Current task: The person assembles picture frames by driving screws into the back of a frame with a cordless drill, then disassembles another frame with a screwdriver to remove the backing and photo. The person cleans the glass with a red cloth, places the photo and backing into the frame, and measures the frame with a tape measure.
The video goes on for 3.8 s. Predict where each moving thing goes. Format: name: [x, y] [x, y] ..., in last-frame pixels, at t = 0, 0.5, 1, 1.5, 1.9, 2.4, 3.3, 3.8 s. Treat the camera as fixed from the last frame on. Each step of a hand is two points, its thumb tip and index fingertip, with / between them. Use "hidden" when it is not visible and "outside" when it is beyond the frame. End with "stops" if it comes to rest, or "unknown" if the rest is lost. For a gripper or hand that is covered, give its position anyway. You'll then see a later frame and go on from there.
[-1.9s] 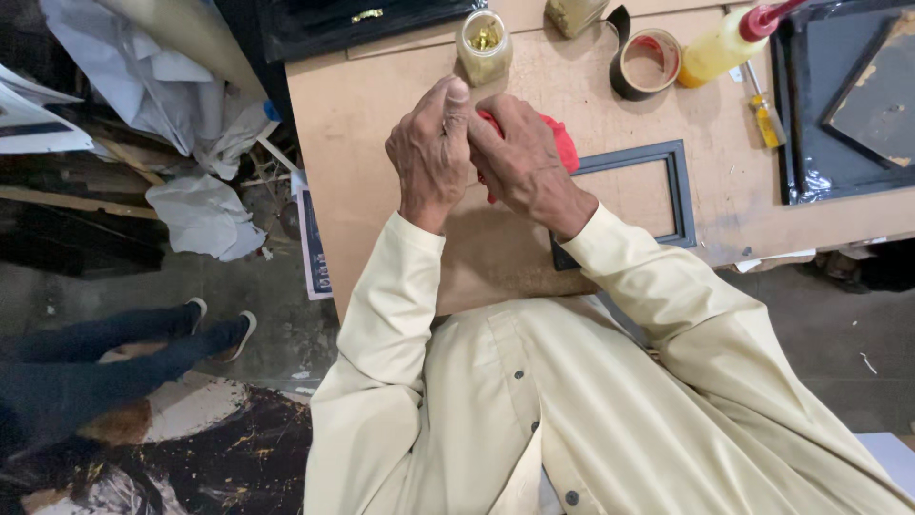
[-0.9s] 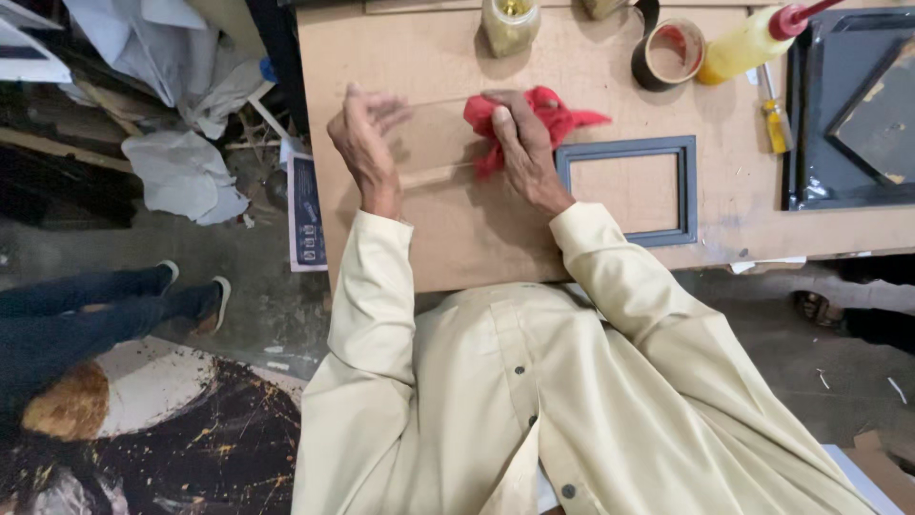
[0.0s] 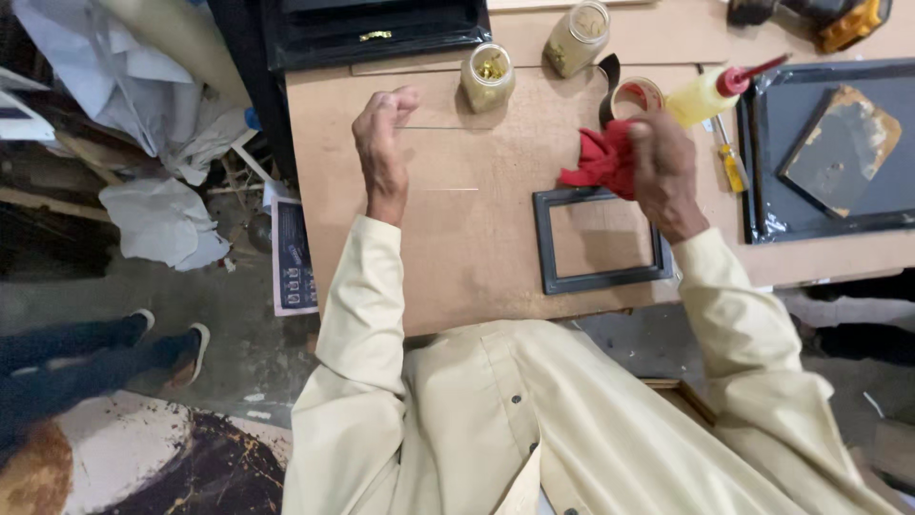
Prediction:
small clear glass pane: [436, 154] [417, 234] [436, 239] [424, 248] [430, 237] [423, 248] [422, 205] [421, 203]
red cloth: [603, 157] [568, 167] [563, 158] [483, 230] [452, 260] [478, 249] [502, 274] [467, 250]
left hand: [393, 98]/[421, 98] [379, 204]/[357, 192] [385, 228]/[370, 202] [340, 229]/[372, 190] [346, 222]/[374, 182] [344, 218]/[364, 191] [374, 184]/[371, 172] [323, 189]/[367, 166]
right hand: [618, 128]/[619, 119] [520, 181]/[523, 137] [545, 155]/[537, 125] [433, 264]/[436, 204] [448, 285]/[435, 226] [436, 285]/[438, 213] [509, 226]/[496, 220] [407, 259]/[404, 204]

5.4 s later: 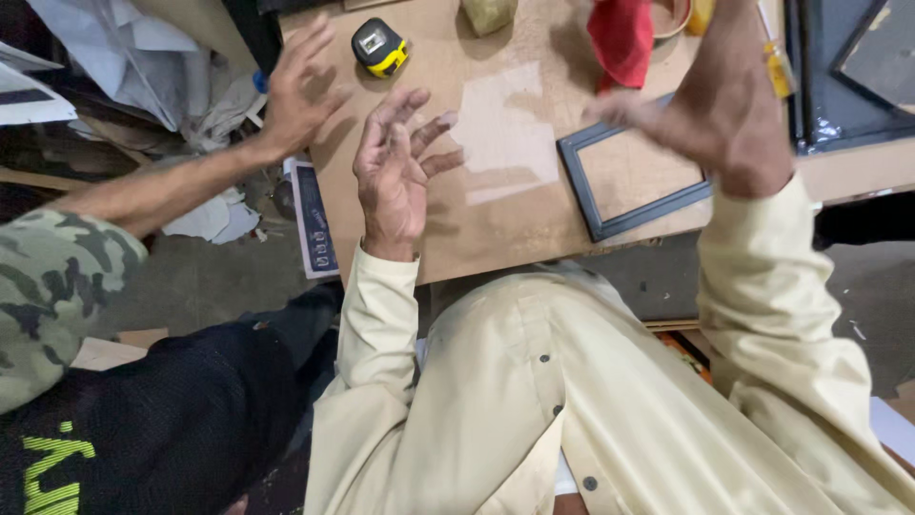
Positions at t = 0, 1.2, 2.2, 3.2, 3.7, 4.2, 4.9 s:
small clear glass pane: [493, 136] [811, 192] [879, 263] [510, 171] [502, 167] [512, 163] [512, 163]
small dark gray picture frame: [639, 167] [639, 167] outside [513, 165] stops
photo of a child on a worn backing board: [881, 57] [881, 57] [881, 57] [881, 57] [881, 57] [892, 44] [909, 24]
left hand: [403, 129]/[410, 91] [544, 141]/[507, 119] [457, 62]/[420, 37] [422, 171]/[421, 146] [445, 189]/[446, 161] [443, 187]/[442, 155] [604, 342]/[615, 290]
right hand: [558, 165]/outside [739, 234]/[900, 164] [781, 272]/outside [539, 239]/[557, 128] [518, 223]/[534, 109] [598, 235]/[676, 176] [855, 23]/outside

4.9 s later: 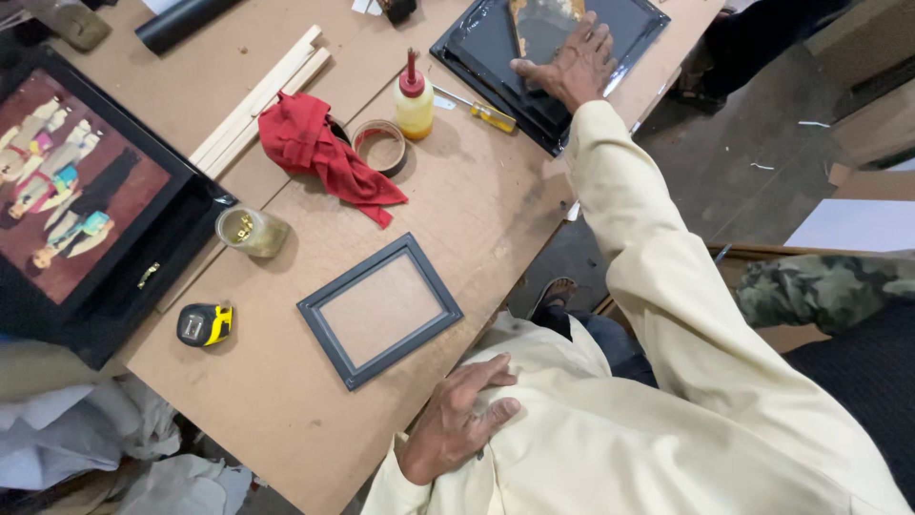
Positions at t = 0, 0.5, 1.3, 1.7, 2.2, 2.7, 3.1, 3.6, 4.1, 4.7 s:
photo of a child on a worn backing board: [548, 29] [581, 51] [512, 262] [545, 208] [577, 216] [540, 252] [477, 298] [467, 280] [449, 254] [445, 262]
left hand: [519, 405]/[504, 352] [499, 363]/[480, 311] [534, 164]/[518, 87] [562, 325]/[541, 273] [581, 307]/[582, 274] [488, 288]/[482, 265] [395, 346]/[386, 333] [362, 289]/[337, 278] [430, 290]/[422, 266] [430, 291]/[425, 269]
right hand: [506, 64]/[598, 1] [605, 17]/[558, 6] [558, 243]/[488, 220] [610, 230]/[526, 204] [648, 241]/[550, 216] [574, 259]/[582, 217] [513, 288]/[517, 272] [527, 268]/[515, 250] [515, 291]/[514, 259] [508, 301]/[498, 285]

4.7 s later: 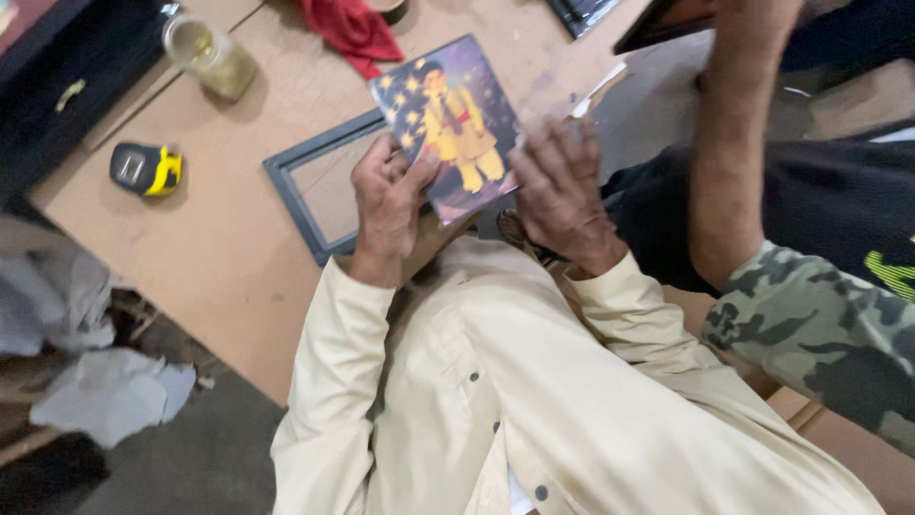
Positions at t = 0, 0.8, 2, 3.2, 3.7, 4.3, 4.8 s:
small dark gray picture frame: [343, 183] [352, 182] [450, 101] [618, 53] outside stops
photo of a child on a worn backing board: [450, 132] [380, 166] [455, 100] [622, 49] outside stops
yellow and black tape measure: [146, 169] [146, 169] [146, 169] [146, 169] [146, 169] [146, 169] [141, 149]
left hand: [436, 154]/[430, 130] [372, 271]/[326, 228] [401, 150]/[381, 116] unknown
right hand: [525, 177]/[525, 147] [416, 184]/[414, 184] [534, 121]/[524, 112] [657, 104]/[638, 80] [523, 187]/[501, 172] [238, 215]/[217, 186] [140, 174]/[86, 126]

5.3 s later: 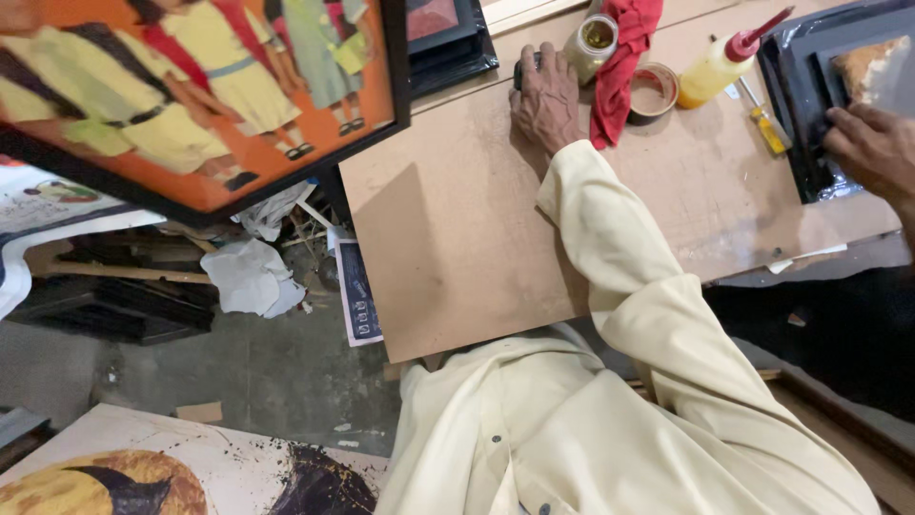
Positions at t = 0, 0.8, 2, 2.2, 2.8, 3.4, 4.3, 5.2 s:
yellow and black tape measure: [529, 69] [589, 60] [589, 60] [589, 60] [589, 60] [589, 60] [599, 60] [504, 93]
large black frame with an orange group picture: [200, 86] hidden [494, 215] [494, 215] [482, 216] [480, 218] [486, 232] [486, 232]
glass jar of brass hardware: [590, 47] [636, 36] stops
right hand: [508, 84]/[524, 33] [627, 166]/[644, 142] [661, 190]/[671, 166] [642, 215]/[642, 194] [649, 262]/[642, 238] [650, 285]/[645, 259] [762, 144]/[781, 120] unknown

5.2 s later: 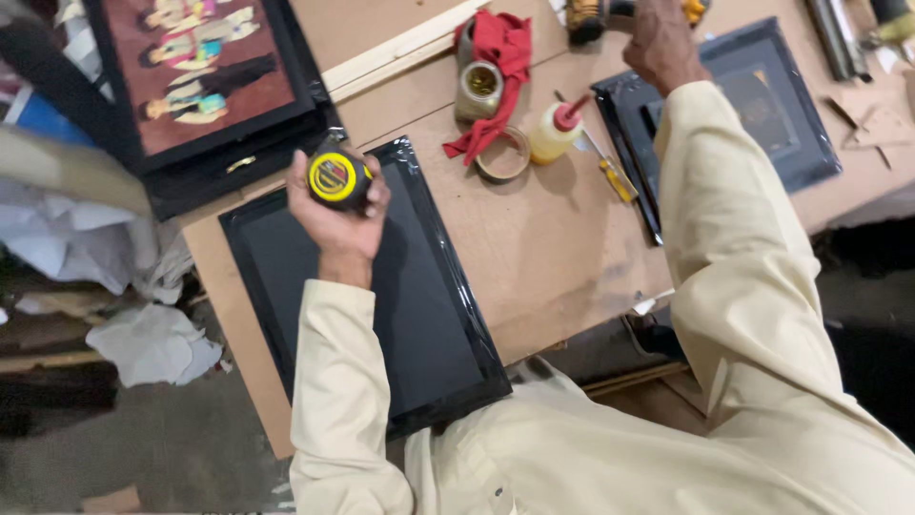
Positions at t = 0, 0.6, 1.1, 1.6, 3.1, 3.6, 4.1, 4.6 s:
yellow and black tape measure: [339, 179] [341, 280] [397, 393] [381, 441] [237, 444] [260, 423] [265, 421] [251, 435]
yellow and black cordless drill: hidden hidden [542, 442] [487, 484] [592, 477] [570, 498] [540, 502] [530, 495]
left hand: [294, 154]/[350, 156] [323, 266]/[314, 233] [420, 448]/[373, 349] [404, 483]/[375, 414] [250, 446]/[254, 432] [260, 435]/[268, 427] [262, 433]/[273, 422] [255, 437]/[265, 427]

